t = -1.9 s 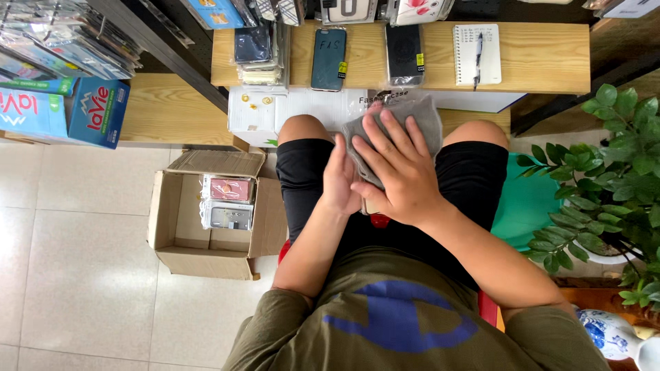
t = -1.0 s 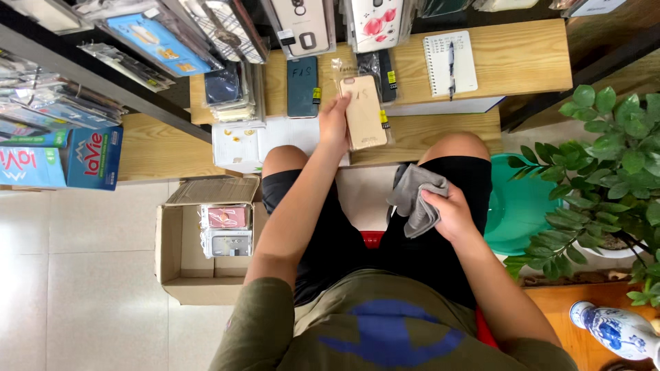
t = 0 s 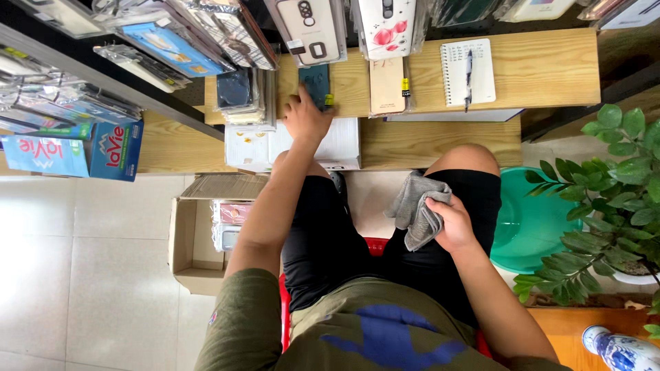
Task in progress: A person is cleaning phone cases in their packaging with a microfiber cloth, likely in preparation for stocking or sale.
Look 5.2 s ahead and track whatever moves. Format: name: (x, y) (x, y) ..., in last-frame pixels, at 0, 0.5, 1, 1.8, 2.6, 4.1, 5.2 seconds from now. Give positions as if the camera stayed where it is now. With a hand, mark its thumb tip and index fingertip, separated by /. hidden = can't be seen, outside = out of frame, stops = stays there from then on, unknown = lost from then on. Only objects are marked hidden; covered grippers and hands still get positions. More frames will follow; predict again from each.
gray microfiber cloth: (419, 207) (417, 210) (424, 205) (412, 198) (398, 230) (409, 214) (441, 169)
teal phone case in plastic sleeve: (315, 85) (315, 88) (319, 95) (366, 179) (330, 191) (351, 195) (364, 168)
left hand: (332, 107)/(301, 85) (328, 104)/(297, 96) (324, 112)/(295, 101) (363, 192)/(366, 194) (326, 199)/(332, 198) (339, 211)/(340, 216) (330, 180)/(346, 156)
right hand: (425, 198)/(425, 195) (426, 198)/(425, 194) (435, 193)/(432, 189) (413, 221)/(419, 180) (414, 216)/(415, 212) (434, 190)/(432, 210) (446, 182)/(452, 175)

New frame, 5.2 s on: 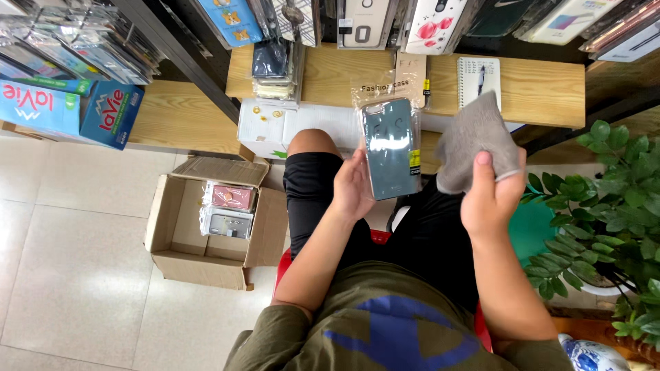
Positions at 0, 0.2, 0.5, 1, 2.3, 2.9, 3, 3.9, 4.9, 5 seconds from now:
gray microfiber cloth: (476, 142) (413, 139) (407, 164) (385, 202) (389, 171) (372, 183) (371, 198) (383, 206) (383, 208) (391, 206)
teal phone case in plastic sleeve: (391, 147) (392, 170) (400, 174) (389, 166) (383, 156) (368, 160) (372, 168) (379, 169) (375, 173) (384, 180)
left hand: (360, 152)/(375, 134) (371, 165)/(392, 149) (362, 171)/(397, 165) (361, 179)/(396, 170) (368, 172)/(402, 140) (330, 179)/(377, 143) (324, 181)/(366, 147) (341, 172)/(379, 152) (356, 179)/(357, 141) (365, 185)/(367, 144)
right hand: (480, 154)/(485, 150) (402, 170)/(403, 159) (378, 207)/(384, 166) (359, 222)/(374, 162) (390, 172)/(410, 123) (359, 196)/(387, 141) (351, 216)/(375, 163) (353, 229)/(355, 187) (393, 194)/(411, 155) (406, 181)/(420, 140)

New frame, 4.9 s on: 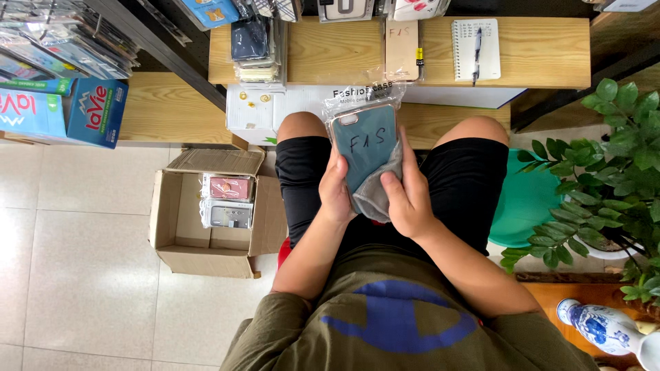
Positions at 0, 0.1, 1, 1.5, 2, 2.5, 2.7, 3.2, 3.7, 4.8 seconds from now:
gray microfiber cloth: (377, 188) (386, 184) (368, 173) (369, 161) (380, 142) (372, 163) (379, 142) (365, 166) (380, 140) (376, 163)
teal phone case in plastic sleeve: (367, 150) (377, 157) (364, 139) (357, 136) (387, 137) (386, 127) (377, 129) (352, 133) (366, 141) (351, 146)
left hand: (348, 158)/(347, 118) (357, 164)/(357, 120) (342, 154)/(357, 123) (342, 160)/(347, 118) (352, 174)/(379, 121) (359, 182)/(389, 137) (358, 183)/(391, 139) (309, 161)/(345, 106) (322, 150)/(352, 115) (330, 132)/(369, 116)
right hand: (387, 172)/(404, 128) (400, 156)/(413, 111) (356, 179)/(363, 136) (362, 187)/(366, 154) (385, 140)/(396, 108) (381, 149)/(392, 121) (384, 131)/(392, 103) (356, 181)/(362, 149) (355, 172)/(351, 143) (372, 206)/(355, 192)

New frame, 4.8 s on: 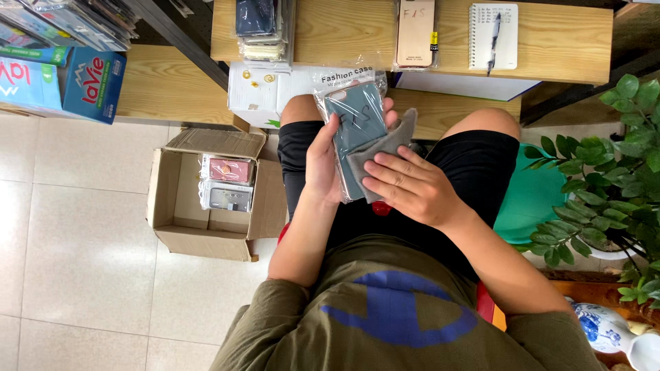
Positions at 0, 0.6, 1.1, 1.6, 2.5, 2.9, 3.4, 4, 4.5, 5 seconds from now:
gray microfiber cloth: (384, 153) (382, 156) (451, 139) (416, 116) (415, 131) (436, 121) (408, 129) (419, 128) (429, 144) (405, 154)
teal phone case in plastic sleeve: (358, 134) (356, 132) (379, 148) (391, 169) (396, 162) (394, 146) hidden hidden (390, 164) (371, 152)
left hand: (337, 118)/(379, 103) (328, 117)/(371, 93) (373, 134)/(376, 102) (399, 176)/(409, 138) (397, 174)/(404, 152) (385, 157)/(392, 130) (384, 164)/(398, 156) (386, 176)/(401, 167) (390, 165)/(394, 131) (374, 127)/(379, 132)
right hand: (377, 197)/(360, 182) (387, 199)/(369, 181) (475, 143)/(477, 115) (399, 162)/(397, 119) (428, 149)/(404, 120) (435, 162)/(435, 122) (382, 175)/(378, 143) (375, 171)/(366, 146) (454, 118)/(439, 108) (442, 121)/(424, 122)

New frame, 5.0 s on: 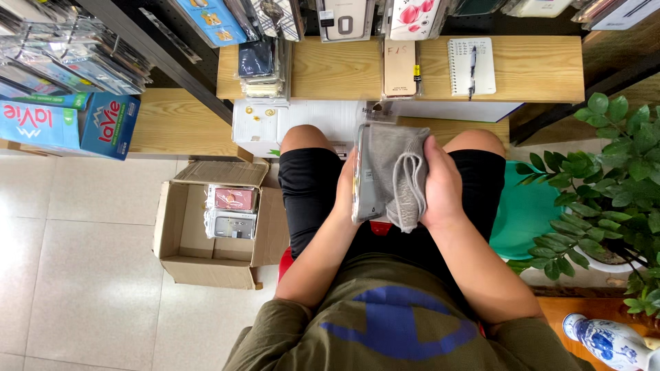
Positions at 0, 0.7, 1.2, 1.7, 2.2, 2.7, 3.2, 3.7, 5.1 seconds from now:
gray microfiber cloth: (396, 173) (366, 186) (392, 144) (374, 181) (381, 144) (413, 176) (377, 157) (400, 155) (381, 152)
teal phone case in plastic sleeve: (365, 173) (364, 160) (376, 193) (366, 160) (379, 185) (343, 156) (366, 171) (357, 161) (362, 160)
left hand: (366, 150)/(371, 154) (356, 146)/(376, 119) (345, 167)/(378, 156) (323, 151)/(368, 139) (366, 181)/(383, 168) (318, 154)/(341, 110) (369, 187)/(364, 135) (341, 159)/(352, 123) (375, 176)/(379, 175)
right hand: (427, 142)/(411, 143) (342, 235)/(331, 198) (353, 180)/(354, 126) (347, 220)/(351, 171) (377, 152)/(374, 119) (441, 180)/(433, 149) (385, 166)/(386, 133) (413, 172)/(414, 134) (368, 187)/(362, 157)

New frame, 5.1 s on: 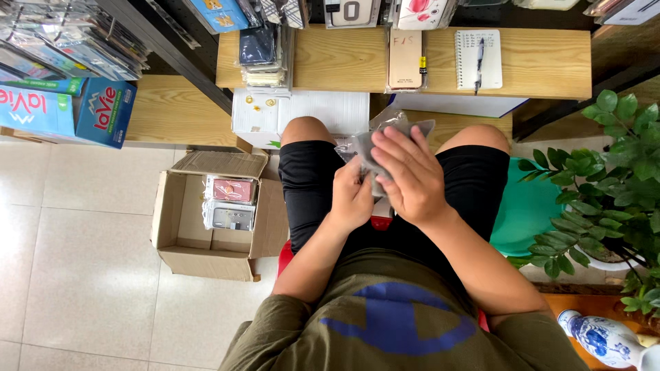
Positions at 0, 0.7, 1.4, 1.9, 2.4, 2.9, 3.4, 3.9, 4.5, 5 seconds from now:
gray microfiber cloth: (387, 147) (388, 143) (381, 160) (397, 161) (405, 134) (394, 145) (448, 132) (416, 184) (423, 147) (400, 194)
teal phone case in plastic sleeve: (366, 155) (373, 158) (376, 143) (381, 172) (394, 196) (386, 220) (387, 186) (349, 154) (384, 174) (355, 147)
left hand: (378, 171)/(383, 170) (379, 166)/(384, 162) (382, 174)/(381, 178) (383, 166)/(384, 134) (395, 190)/(403, 155) (385, 198)/(397, 174) (387, 176)/(385, 126) (327, 145)/(300, 119) (382, 160)/(367, 122) (326, 145)/(305, 123)
right hand: (373, 183)/(367, 152) (385, 173)/(384, 144) (369, 194)/(366, 167) (415, 168)/(415, 136) (411, 134)/(402, 117) (358, 182)/(348, 160) (476, 117)/(459, 107) (436, 178)/(429, 161) (442, 128)/(430, 110) (423, 155)/(415, 144)

